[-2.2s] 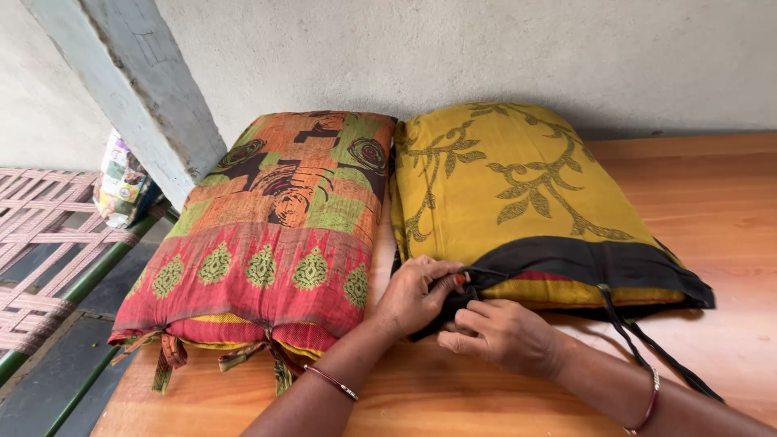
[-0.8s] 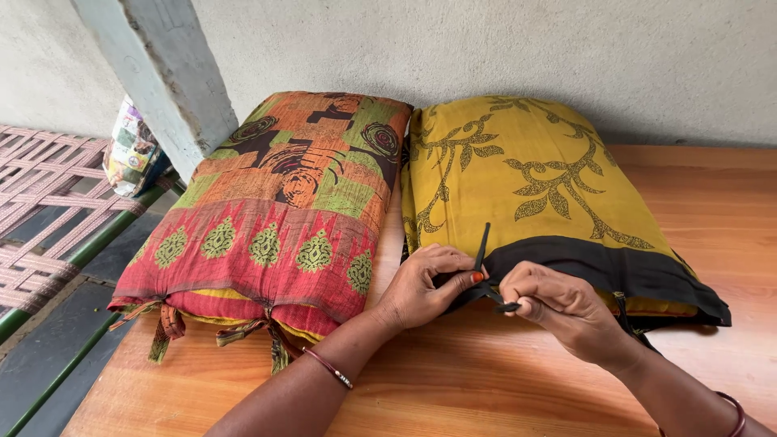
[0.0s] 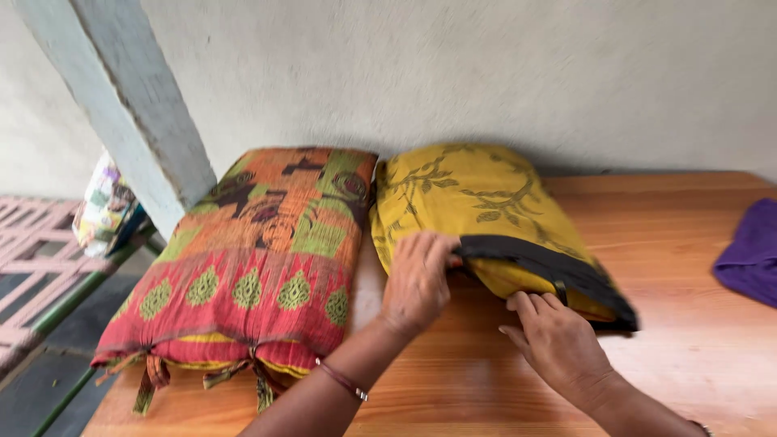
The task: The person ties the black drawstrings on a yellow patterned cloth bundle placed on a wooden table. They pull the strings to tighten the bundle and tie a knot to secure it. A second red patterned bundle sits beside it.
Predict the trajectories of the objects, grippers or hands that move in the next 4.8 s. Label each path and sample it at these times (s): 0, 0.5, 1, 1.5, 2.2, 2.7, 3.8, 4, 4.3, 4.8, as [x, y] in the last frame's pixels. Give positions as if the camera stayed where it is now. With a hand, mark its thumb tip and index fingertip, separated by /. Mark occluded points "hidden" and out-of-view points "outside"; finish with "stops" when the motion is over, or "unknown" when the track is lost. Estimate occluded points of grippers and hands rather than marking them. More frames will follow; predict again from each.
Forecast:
yellow patterned cloth bundle with black drawstrings: [486, 222] [520, 211] [516, 177] [564, 119] [573, 176] [547, 220] [511, 296] [513, 306] [502, 310] [509, 322]
left hand: [446, 260]/[457, 242] [432, 147]/[446, 122] [439, 70]/[437, 31] outside outside [371, 197]/[385, 200] [379, 402]/[385, 386] [376, 391]/[379, 373] [373, 387]/[377, 372] [404, 371]/[409, 356]
right hand: [504, 330]/[515, 303] [570, 293]/[585, 276] [643, 230]/[660, 227] outside [748, 16]/outside [644, 167]/[657, 143] [518, 374]/[499, 320] [462, 391]/[457, 360] [398, 414]/[392, 383] outside/[390, 428]

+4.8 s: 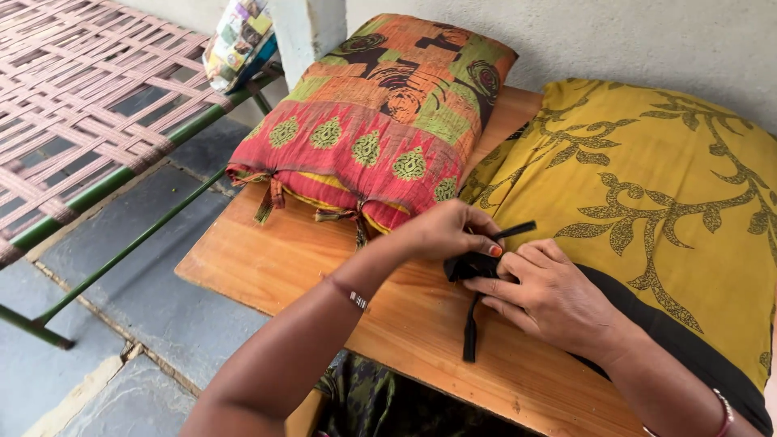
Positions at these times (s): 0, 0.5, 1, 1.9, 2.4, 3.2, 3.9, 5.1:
yellow patterned cloth bundle with black drawstrings: [631, 231] [624, 221] [628, 221] [643, 231] stops
left hand: [494, 251]/[500, 241] [503, 238]/[510, 228] [464, 235]/[465, 229] [456, 304]/[454, 295] [471, 278]/[450, 299] [451, 274]/[432, 297] [468, 302]/[460, 289] [452, 307]/[455, 282]
right hand: [492, 305]/[476, 287] [522, 318]/[513, 307] [532, 257]/[527, 250] [493, 256]/[493, 255] [495, 268]/[483, 264] [478, 301]/[465, 287] [476, 315]/[462, 298] [471, 307]/[461, 301]

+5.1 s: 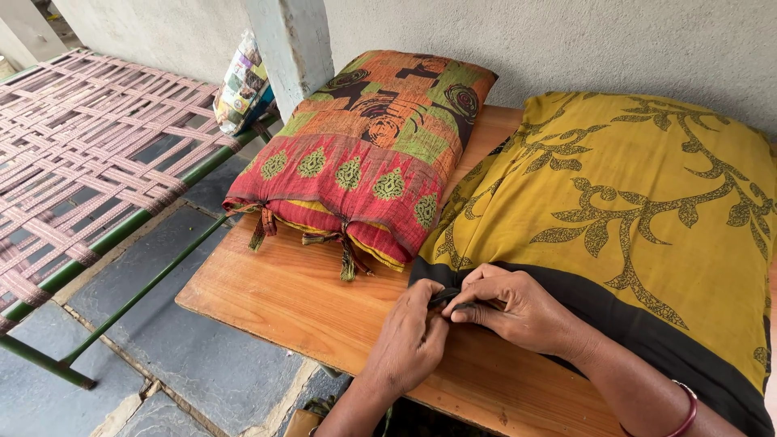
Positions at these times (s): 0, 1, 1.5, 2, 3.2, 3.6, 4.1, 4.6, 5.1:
left hand: [438, 316]/[441, 292] [441, 297]/[440, 291] [442, 294]/[439, 283] [437, 291]/[441, 281] [445, 303]/[451, 279] [436, 308]/[444, 289] [434, 307]/[441, 291] [447, 310]/[448, 292] [441, 297]/[440, 292]
right hand: [456, 315]/[447, 310] [457, 313]/[459, 294] [458, 299]/[451, 276] [460, 303]/[459, 284] [466, 296]/[458, 280] [462, 301]/[468, 290] [461, 305]/[458, 290] [464, 300]/[461, 289] [469, 295]/[470, 285]

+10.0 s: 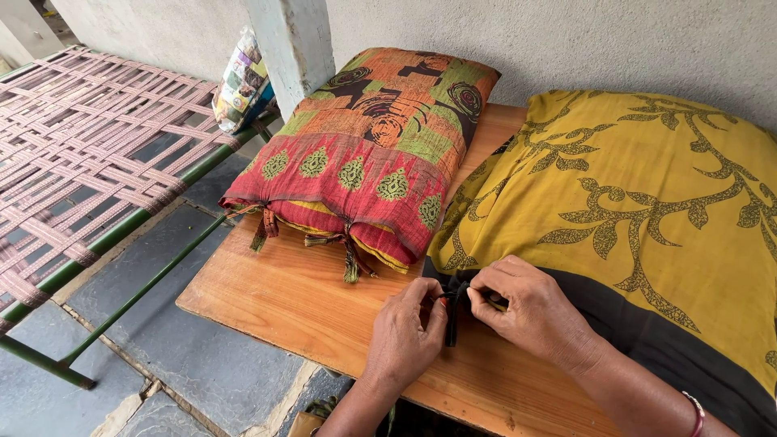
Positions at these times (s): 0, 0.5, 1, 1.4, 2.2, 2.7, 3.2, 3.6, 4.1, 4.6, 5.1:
left hand: [442, 303]/[436, 290] [436, 304]/[431, 300] [445, 303]/[456, 281] [457, 305]/[455, 290] [447, 304]/[451, 292] [450, 304]/[455, 290] [444, 307]/[455, 292] [451, 306]/[457, 291] [446, 305]/[451, 293] [440, 304]/[435, 291] [455, 312]/[455, 293]
right hand: [473, 301]/[474, 288] [471, 304]/[470, 286] [470, 302]/[471, 292] [464, 307]/[462, 293] [465, 306]/[458, 291] [470, 304]/[464, 297] [470, 302]/[464, 293] [467, 305]/[459, 294] [471, 310]/[464, 296] [475, 299]/[471, 292] [462, 306]/[460, 299]

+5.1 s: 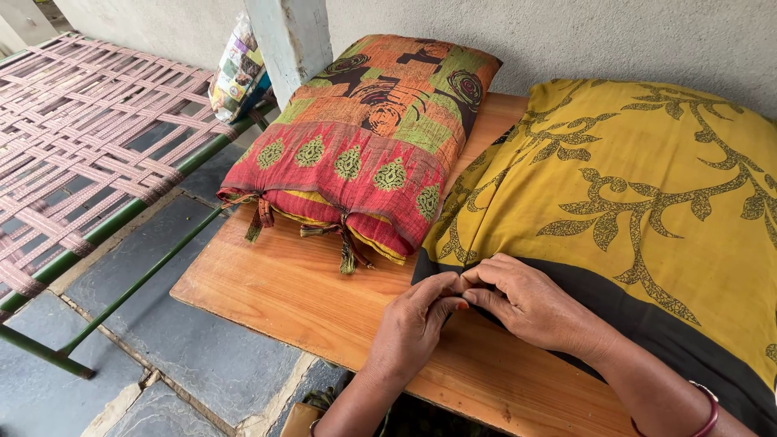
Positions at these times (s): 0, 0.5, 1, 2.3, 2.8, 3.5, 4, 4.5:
left hand: [458, 300]/[459, 282] [454, 295]/[452, 283] [450, 297]/[452, 288] [444, 286]/[442, 270] [447, 288]/[444, 279] [456, 288]/[458, 272] [462, 296]/[447, 279] [444, 290]/[437, 286]
right hand: [466, 295]/[463, 288] [474, 289]/[481, 291] [471, 294]/[479, 299] [477, 296]/[486, 294] [475, 286]/[471, 270] [474, 289]/[471, 276] [479, 277]/[479, 271] [477, 276]/[482, 271]

